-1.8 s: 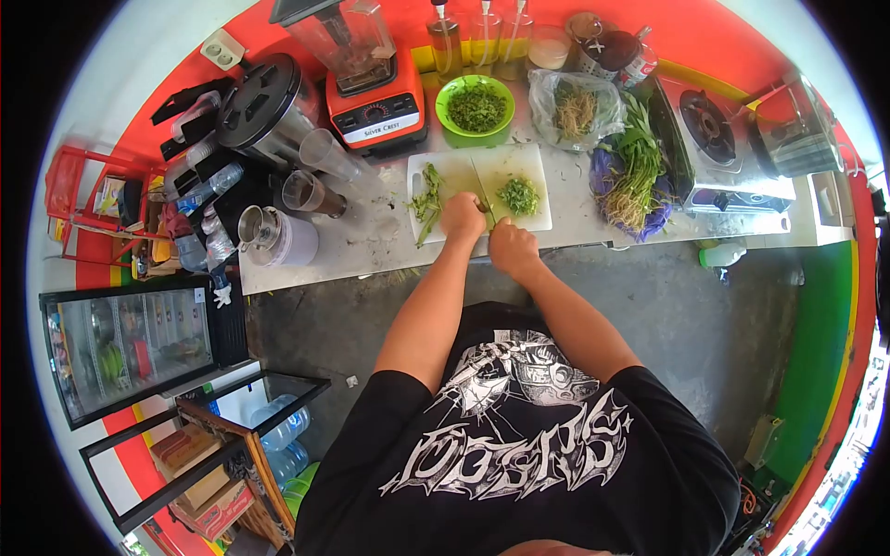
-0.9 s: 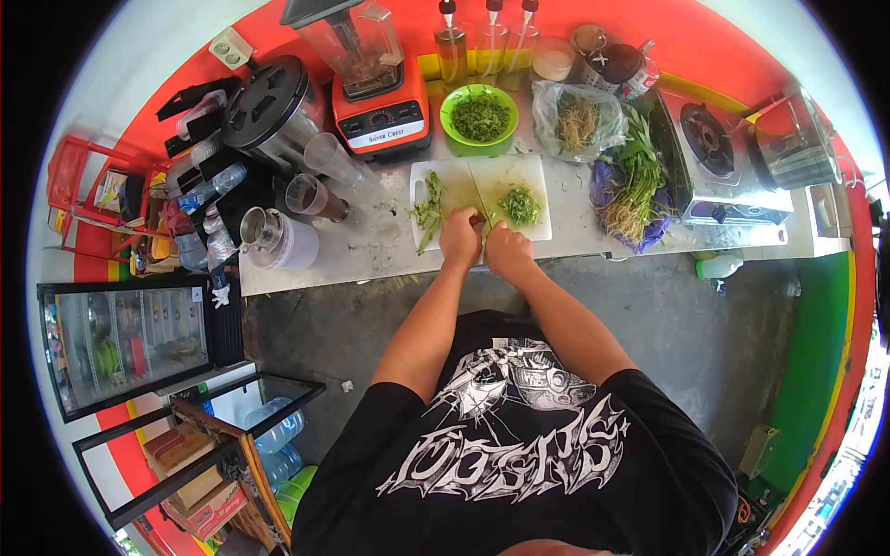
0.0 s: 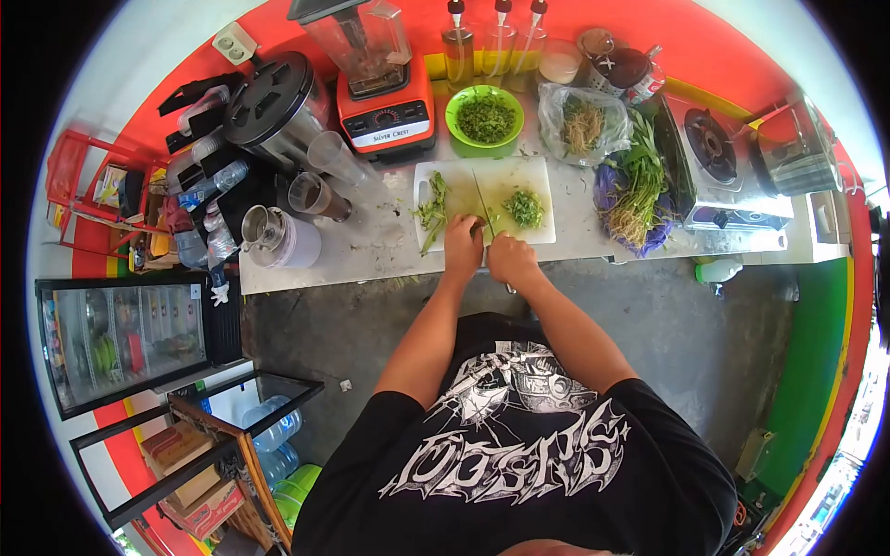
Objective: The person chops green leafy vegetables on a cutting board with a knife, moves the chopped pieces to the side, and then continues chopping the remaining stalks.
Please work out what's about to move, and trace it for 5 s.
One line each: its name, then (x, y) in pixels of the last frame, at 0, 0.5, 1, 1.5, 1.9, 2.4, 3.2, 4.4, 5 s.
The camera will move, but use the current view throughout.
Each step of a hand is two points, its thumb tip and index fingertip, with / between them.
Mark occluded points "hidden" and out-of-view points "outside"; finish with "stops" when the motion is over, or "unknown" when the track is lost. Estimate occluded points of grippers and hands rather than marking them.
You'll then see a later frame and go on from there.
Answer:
kitchen knife: (485, 207) (483, 206) (479, 201) (480, 208) (501, 200) (504, 195) (485, 203) (481, 205) (481, 210)
right hand: (495, 247)/(504, 243) (494, 249)/(505, 245) (497, 248)/(503, 238) (492, 250)/(503, 245) (505, 237)/(519, 238) (512, 226)/(527, 226) (502, 246)/(508, 235) (499, 245)/(505, 235) (501, 255)/(507, 245)

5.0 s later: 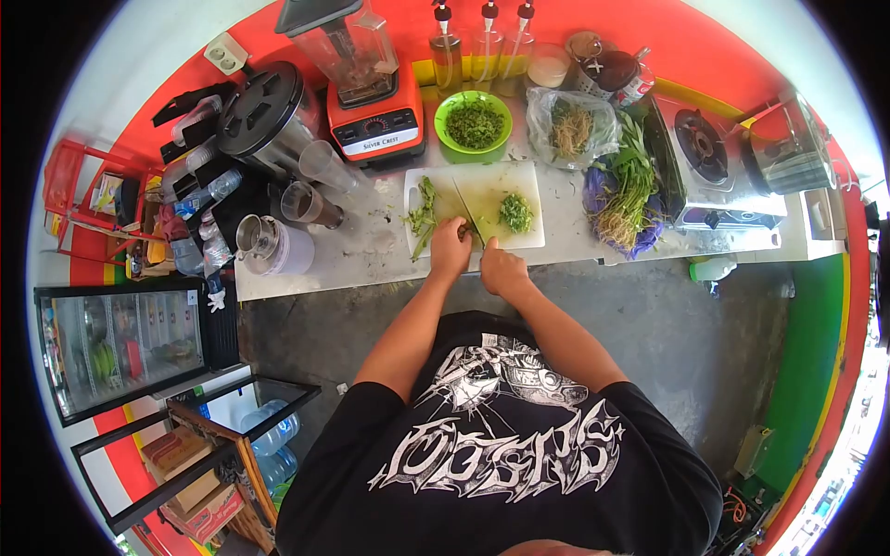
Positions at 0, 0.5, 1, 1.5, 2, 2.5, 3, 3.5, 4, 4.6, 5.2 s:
kitchen knife: (470, 215) (470, 220) (468, 217) (465, 209) (463, 210) (461, 209) (459, 211) (471, 204) (456, 213) (471, 208) (496, 203)
long green stalk: (421, 240) (421, 240) (421, 240) (421, 240) (421, 240) (421, 240) (421, 240) (421, 240) (421, 240) (423, 229) (442, 230)
left hand: (468, 228)/(465, 223) (465, 234)/(468, 226) (466, 231)/(465, 225) (466, 234)/(464, 230) (464, 231)/(461, 228) (463, 232)/(462, 228) (463, 232)/(462, 228) (458, 230)/(458, 225) (448, 230)/(448, 226) (428, 234)/(418, 216) (449, 231)/(448, 224)
right hand: (490, 260)/(497, 249) (493, 268)/(498, 254) (488, 262)/(492, 245) (489, 264)/(493, 240) (484, 264)/(489, 243) (481, 263)/(487, 244) (480, 264)/(486, 246) (477, 255)/(485, 243) (467, 257)/(477, 247) (478, 252)/(491, 243) (498, 243)/(512, 235)

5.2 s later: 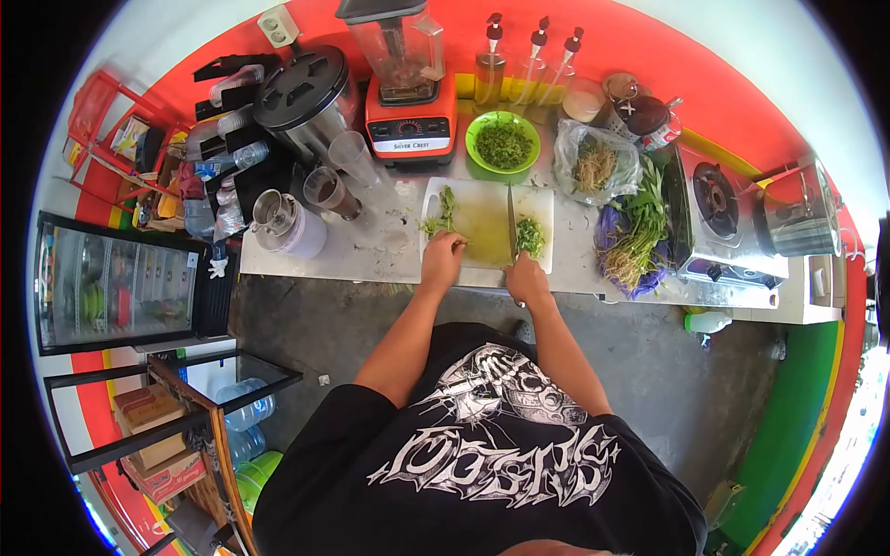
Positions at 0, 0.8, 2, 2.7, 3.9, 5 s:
kitchen knife: (512, 224) (505, 221) (501, 233) (496, 234) (490, 229) (487, 236)
long green stalk: (456, 240) (471, 244) (489, 242) (492, 242) (488, 242) (482, 246)
left hand: (462, 244)/(462, 236) (474, 247)/(474, 227) (490, 242)/(488, 237) (487, 242)/(490, 240) (484, 242)/(487, 239) (480, 248)/(479, 244)
right hand: (507, 263)/(522, 258) (505, 263)/(519, 258) (507, 276)/(518, 267) (506, 279)/(512, 268) (500, 279)/(508, 267) (494, 283)/(504, 272)

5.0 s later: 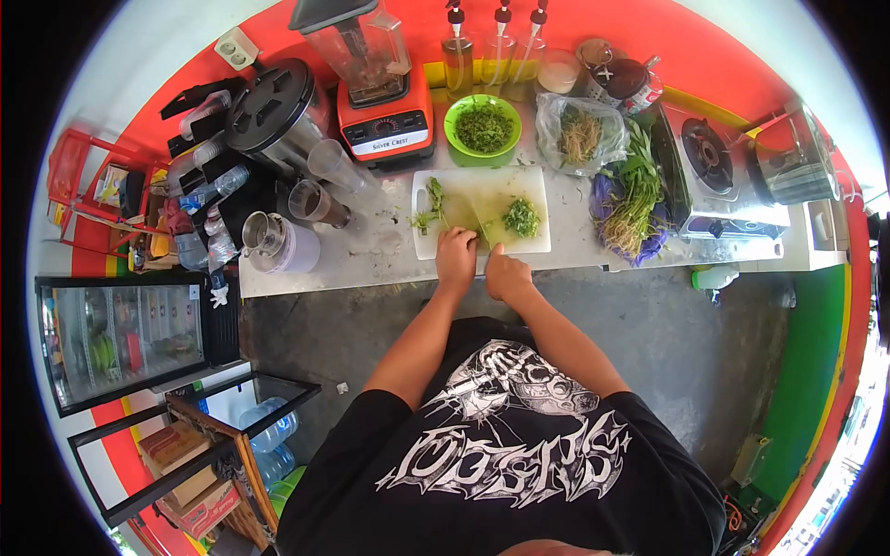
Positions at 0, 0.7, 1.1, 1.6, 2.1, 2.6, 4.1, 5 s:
kitchen knife: (480, 222) (478, 228) (476, 225) (473, 223) (470, 218) (466, 212) (499, 228) (483, 215)

